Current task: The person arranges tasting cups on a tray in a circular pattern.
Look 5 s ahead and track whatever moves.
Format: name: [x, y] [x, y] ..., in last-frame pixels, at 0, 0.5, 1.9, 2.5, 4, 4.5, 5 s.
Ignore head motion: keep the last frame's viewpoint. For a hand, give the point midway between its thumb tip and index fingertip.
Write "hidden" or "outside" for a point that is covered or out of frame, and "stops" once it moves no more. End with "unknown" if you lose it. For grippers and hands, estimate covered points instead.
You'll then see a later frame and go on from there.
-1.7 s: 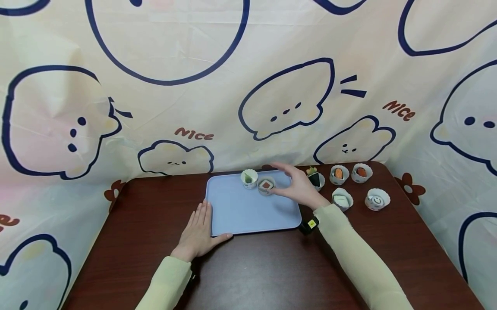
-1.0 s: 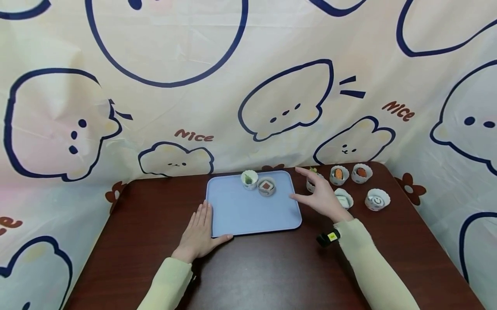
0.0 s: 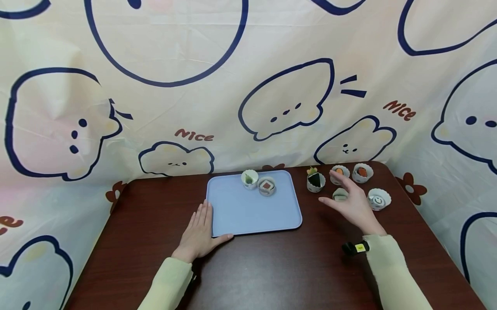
right hand: [321, 184] [327, 185] [340, 195] stops

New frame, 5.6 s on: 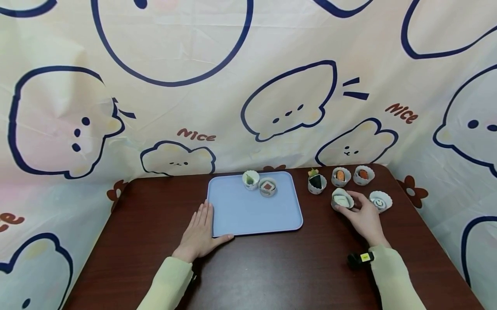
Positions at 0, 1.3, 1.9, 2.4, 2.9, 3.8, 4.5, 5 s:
paper cup with pale white sushi piece: [342, 201] [335, 198] [327, 198] [319, 198] [313, 198] [300, 200] [291, 202] [285, 202]
right hand: [337, 197] [330, 195] [321, 196] [314, 195] [309, 196] [294, 198] [285, 201] [279, 201]

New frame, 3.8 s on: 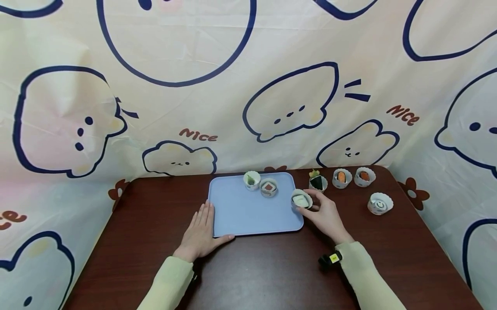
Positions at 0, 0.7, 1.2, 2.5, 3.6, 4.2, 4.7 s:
paper cup with pale white sushi piece: [301, 201] [292, 203] [286, 203] [280, 201] stops
right hand: [295, 199] [286, 202] [280, 202] [273, 201] [274, 200] unknown

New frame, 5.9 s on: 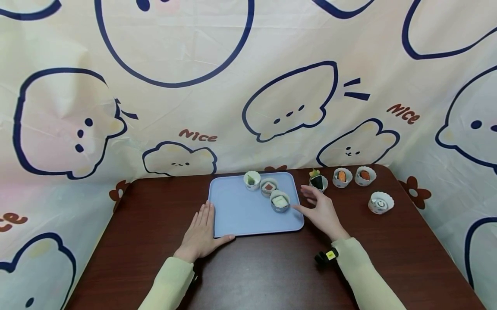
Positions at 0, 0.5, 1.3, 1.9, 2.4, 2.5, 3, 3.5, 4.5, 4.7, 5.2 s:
right hand: [292, 196] [302, 195] [314, 193] [321, 192] [326, 190] [327, 190] [334, 189] [345, 187] [374, 188] [377, 190] [378, 193]

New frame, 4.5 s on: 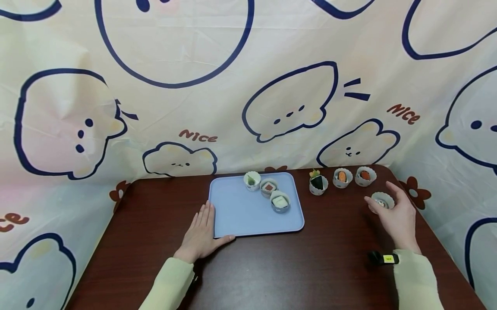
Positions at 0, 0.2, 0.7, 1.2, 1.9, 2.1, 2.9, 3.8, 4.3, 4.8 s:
paper cup with swirl-patterned sushi roll: [381, 202] [381, 202] [381, 202] [381, 202] [380, 202] [380, 202] [376, 200] [366, 198] [361, 198] [357, 197]
right hand: [375, 188] [377, 190] [378, 194] [379, 196] [378, 199] [377, 199] [372, 197] [362, 195] [356, 194] [352, 194]

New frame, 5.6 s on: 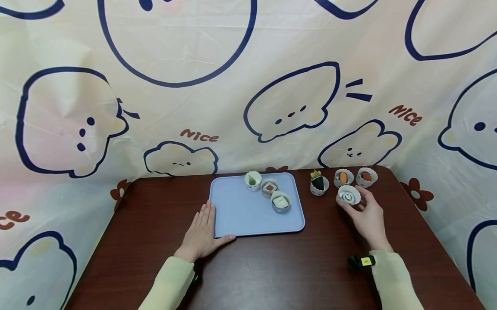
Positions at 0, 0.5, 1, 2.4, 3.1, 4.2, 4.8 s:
paper cup with swirl-patterned sushi roll: [348, 196] [341, 196] [331, 198] [306, 204] [295, 210] [278, 218] [273, 218]
right hand: [344, 193] [336, 193] [325, 196] [300, 202] [289, 208] [272, 218] [266, 217]

